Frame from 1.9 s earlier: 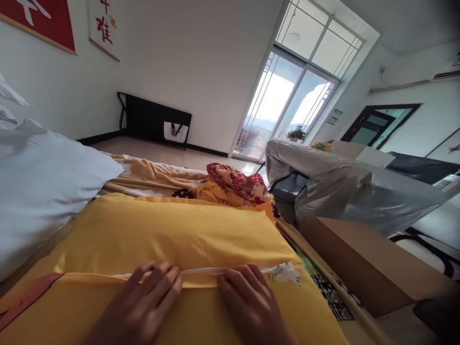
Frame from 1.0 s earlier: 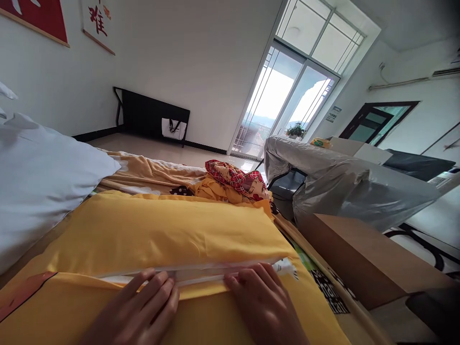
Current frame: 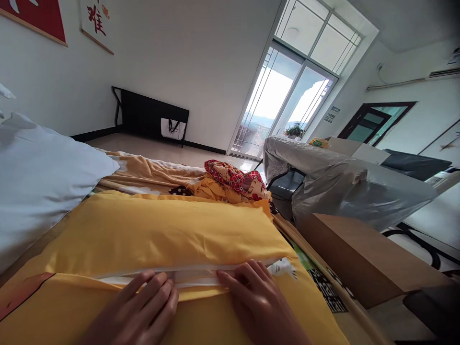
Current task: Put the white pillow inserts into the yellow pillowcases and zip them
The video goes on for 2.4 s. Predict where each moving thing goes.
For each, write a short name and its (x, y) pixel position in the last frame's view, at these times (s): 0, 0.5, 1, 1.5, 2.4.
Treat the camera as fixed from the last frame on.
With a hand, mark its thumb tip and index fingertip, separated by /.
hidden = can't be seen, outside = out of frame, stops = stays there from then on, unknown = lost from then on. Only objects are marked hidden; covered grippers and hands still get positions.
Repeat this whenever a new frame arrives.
right hand: (236, 286)/(219, 275) (238, 289)/(218, 273) (208, 329)/(213, 308) (215, 321)/(214, 300) outside/(188, 315)

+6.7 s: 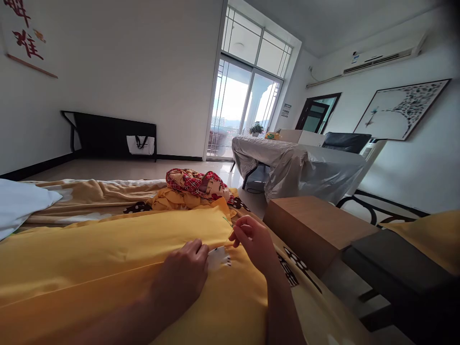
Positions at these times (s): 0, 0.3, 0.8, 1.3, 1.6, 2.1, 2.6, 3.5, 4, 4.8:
yellow pillowcase with pillow inside: (137, 273) (135, 273) (129, 276) (131, 277) (130, 277) (129, 279) (129, 278) (131, 276) stops
left hand: (204, 258)/(208, 263) (204, 264)/(210, 269) (202, 283)/(216, 268) (197, 282)/(212, 264) (198, 279)/(216, 260) (199, 280)/(212, 263) (193, 287)/(216, 253) (194, 259)/(200, 263) (174, 254)/(182, 260) (184, 238)/(187, 240)
right hand: (234, 226)/(237, 231) (236, 220)/(240, 225) (214, 231)/(215, 236) (210, 237)/(209, 241) (218, 251)/(200, 250) (230, 251)/(218, 244) (223, 279)/(206, 261) (225, 253)/(219, 251) (227, 257)/(217, 256) (227, 274)/(219, 282)

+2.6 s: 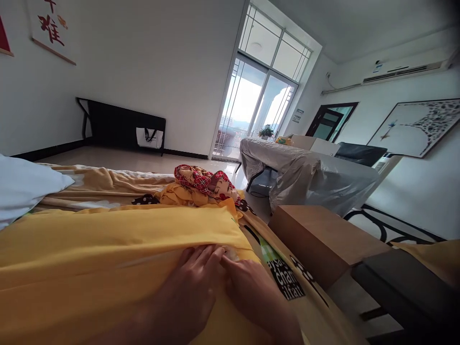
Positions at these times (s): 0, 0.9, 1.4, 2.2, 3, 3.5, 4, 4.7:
left hand: (206, 287)/(229, 255) (206, 258)/(211, 264) (187, 252)/(193, 259) (196, 236)/(199, 239) (139, 232)/(162, 227) unknown
right hand: (234, 283)/(216, 262) (236, 256)/(231, 254) (239, 261)/(229, 259) (240, 278)/(231, 285) (229, 272)/(226, 283) (221, 259)/(213, 263) (218, 266)/(207, 264) (245, 275)/(239, 284)

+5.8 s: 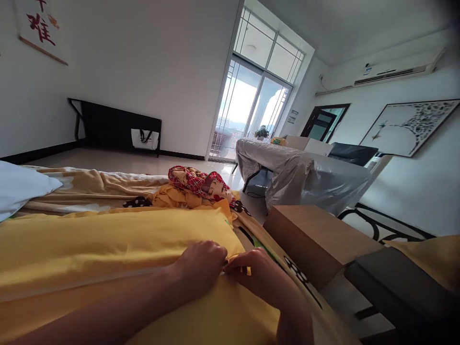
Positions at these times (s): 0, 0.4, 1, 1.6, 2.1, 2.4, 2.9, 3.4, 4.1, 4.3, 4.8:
yellow pillowcase with pillow inside: (137, 273) (137, 277) (136, 276) (138, 277) (123, 290) (123, 294) (124, 298) (131, 297) (115, 308) (110, 311) (100, 310)
left hand: (218, 264)/(219, 269) (223, 265)/(220, 266) (217, 263)/(221, 259) (193, 262)/(194, 263) (169, 273)/(181, 274) (165, 275)/(176, 272) (168, 282)/(179, 282) (102, 288)/(125, 286) (103, 277)/(111, 290) (80, 285)/(94, 293) (33, 295)/(59, 295)
right hand: (232, 272)/(222, 278) (235, 275)/(224, 285) (231, 260)/(230, 268) (228, 259)/(225, 261) (195, 266)/(194, 277) (197, 265)/(197, 277) (200, 265)/(201, 279) (198, 265)/(200, 280) (133, 293)/(123, 297) (121, 311)/(115, 324) (66, 317)/(60, 317)

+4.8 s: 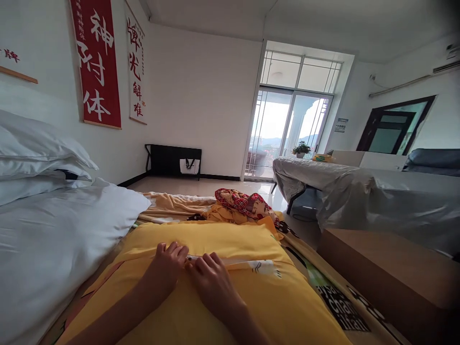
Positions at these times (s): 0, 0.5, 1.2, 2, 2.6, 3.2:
yellow pillowcase with pillow inside: (205, 274) (201, 276) (197, 275) (198, 269) (199, 270) (195, 274)
left hand: (178, 257)/(184, 262) (154, 254)/(163, 261) (135, 251)/(140, 258) (123, 259)/(117, 267) (111, 265)/(111, 269) (118, 274)/(134, 266)
right hand: (192, 272)/(189, 271) (171, 272)/(166, 266) (151, 268)/(151, 269) (131, 271)/(129, 273) (129, 279)/(128, 282) (176, 264)/(173, 267)

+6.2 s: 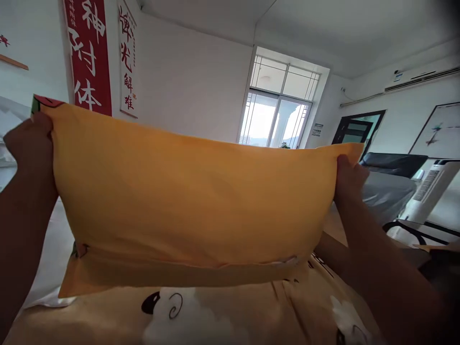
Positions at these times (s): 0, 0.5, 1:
yellow pillowcase with pillow inside: (198, 209) (188, 222) (193, 242)
right hand: (331, 161)/(324, 167) (349, 158)/(339, 170) (284, 185)/(291, 184)

